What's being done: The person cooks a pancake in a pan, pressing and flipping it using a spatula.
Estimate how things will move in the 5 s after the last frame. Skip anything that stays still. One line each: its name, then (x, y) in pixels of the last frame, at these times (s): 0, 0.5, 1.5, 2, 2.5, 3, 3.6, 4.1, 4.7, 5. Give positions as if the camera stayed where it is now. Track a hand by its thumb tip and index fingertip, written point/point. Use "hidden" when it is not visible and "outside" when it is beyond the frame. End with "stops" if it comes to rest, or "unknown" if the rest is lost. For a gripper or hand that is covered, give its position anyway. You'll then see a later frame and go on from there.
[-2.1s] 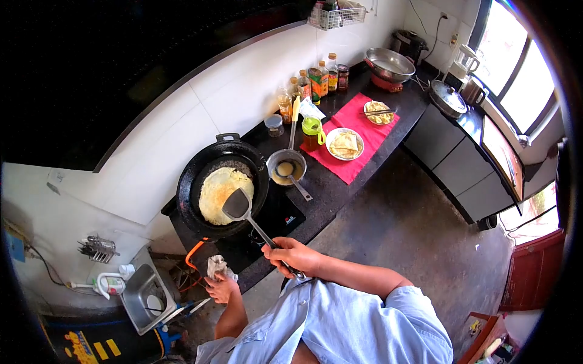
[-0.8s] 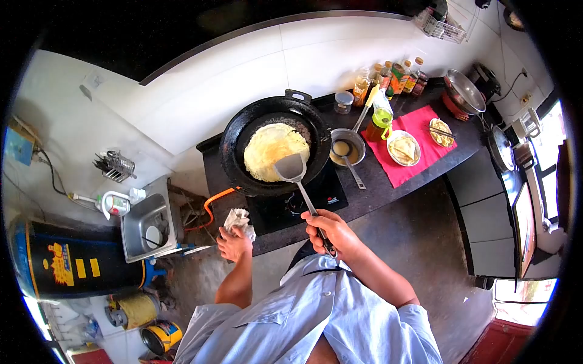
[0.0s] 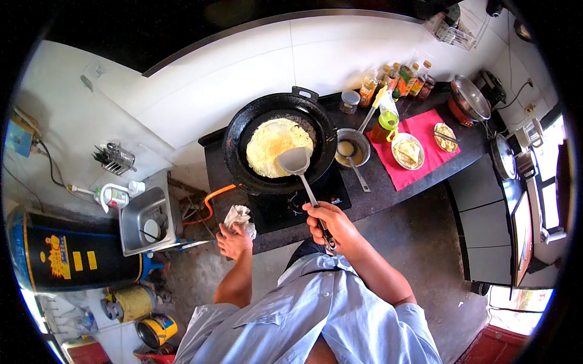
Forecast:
metal spatula with black handle: (308, 189) (295, 190) (306, 184) (297, 192) (281, 181) (300, 179) (299, 189) (286, 181) (299, 187) (308, 191)
right hand: (311, 208)/(306, 208) (300, 210)/(296, 212) (309, 198)/(303, 198) (302, 211)/(295, 211) (281, 195)/(286, 201) (303, 192)/(299, 195) (303, 208)/(298, 208) (289, 197)/(284, 198) (306, 211)/(299, 211) (319, 218)/(311, 217)

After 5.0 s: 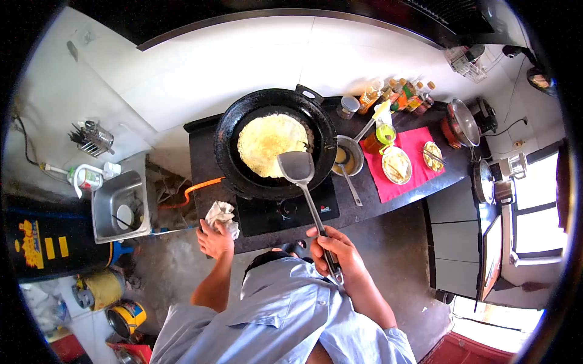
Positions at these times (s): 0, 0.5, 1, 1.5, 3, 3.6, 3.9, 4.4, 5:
metal spatula with black handle: (312, 207) (315, 214) (320, 213) (315, 214) (294, 214) (292, 213) (294, 213) (294, 214) (289, 218)
left hand: (217, 221)/(200, 220) (218, 224)/(202, 221) (222, 223)/(203, 214) (228, 224)/(217, 211) stops
right hand: (322, 237)/(312, 234) (323, 245)/(311, 239) (329, 240)/(320, 238) (324, 239)/(315, 238) (301, 230)/(291, 231) (300, 233)/(290, 233) (302, 232)/(292, 233) (301, 235)/(291, 235) (299, 238)/(289, 239)

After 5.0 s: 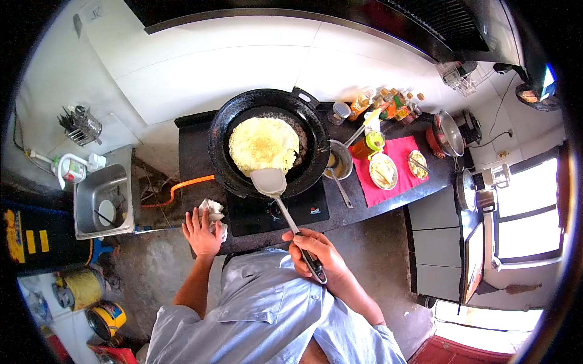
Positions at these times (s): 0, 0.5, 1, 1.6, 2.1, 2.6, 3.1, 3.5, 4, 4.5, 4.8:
metal spatula with black handle: (288, 216) (287, 216) (287, 216) (286, 215) (285, 216) (286, 216) (284, 217) (282, 216) (308, 214) (307, 210) (299, 206)
right hand: (298, 236)/(286, 237) (298, 236)/(286, 237) (298, 235)/(286, 237) (297, 234)/(284, 236) (296, 234)/(284, 236) (297, 236)/(284, 238) (295, 237)/(283, 239) (294, 235)/(281, 237) (321, 224)/(304, 228) (322, 209)/(306, 223) (310, 210)/(298, 222)

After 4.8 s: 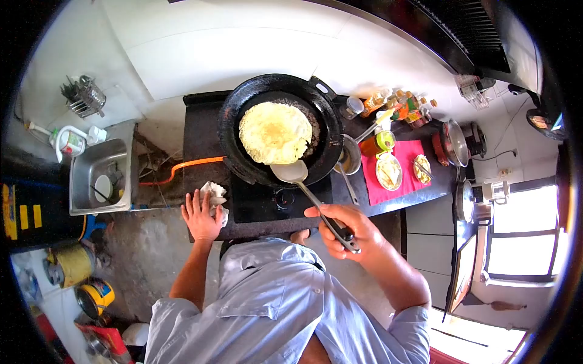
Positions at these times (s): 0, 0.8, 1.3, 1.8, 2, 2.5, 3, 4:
metal spatula with black handle: (314, 199) (313, 175) (334, 190) (335, 209) (342, 213) (350, 214) (336, 213) (299, 193)
round yellow pancake: (275, 133) (274, 123) (280, 123) (282, 125) (282, 124) (288, 133) (288, 133) (281, 130)
left hand: (218, 207)/(207, 193) (218, 207)/(206, 193) (211, 203)/(197, 191) (261, 139)/(256, 133) (264, 139)/(257, 135) (257, 165)/(258, 156) (214, 199)/(206, 186) (223, 211)/(213, 196)
right hand: (326, 205)/(311, 216) (328, 188)/(309, 192) (350, 211)/(329, 207) (349, 230)/(327, 229) (356, 235)/(334, 234) (361, 237)/(342, 234) (346, 233)/(328, 231) (309, 211)/(294, 210)

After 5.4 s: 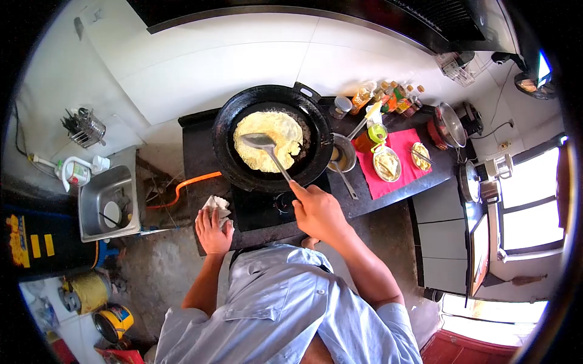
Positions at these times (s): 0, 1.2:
right hand: (297, 204)/(296, 183) (309, 190)/(303, 175)

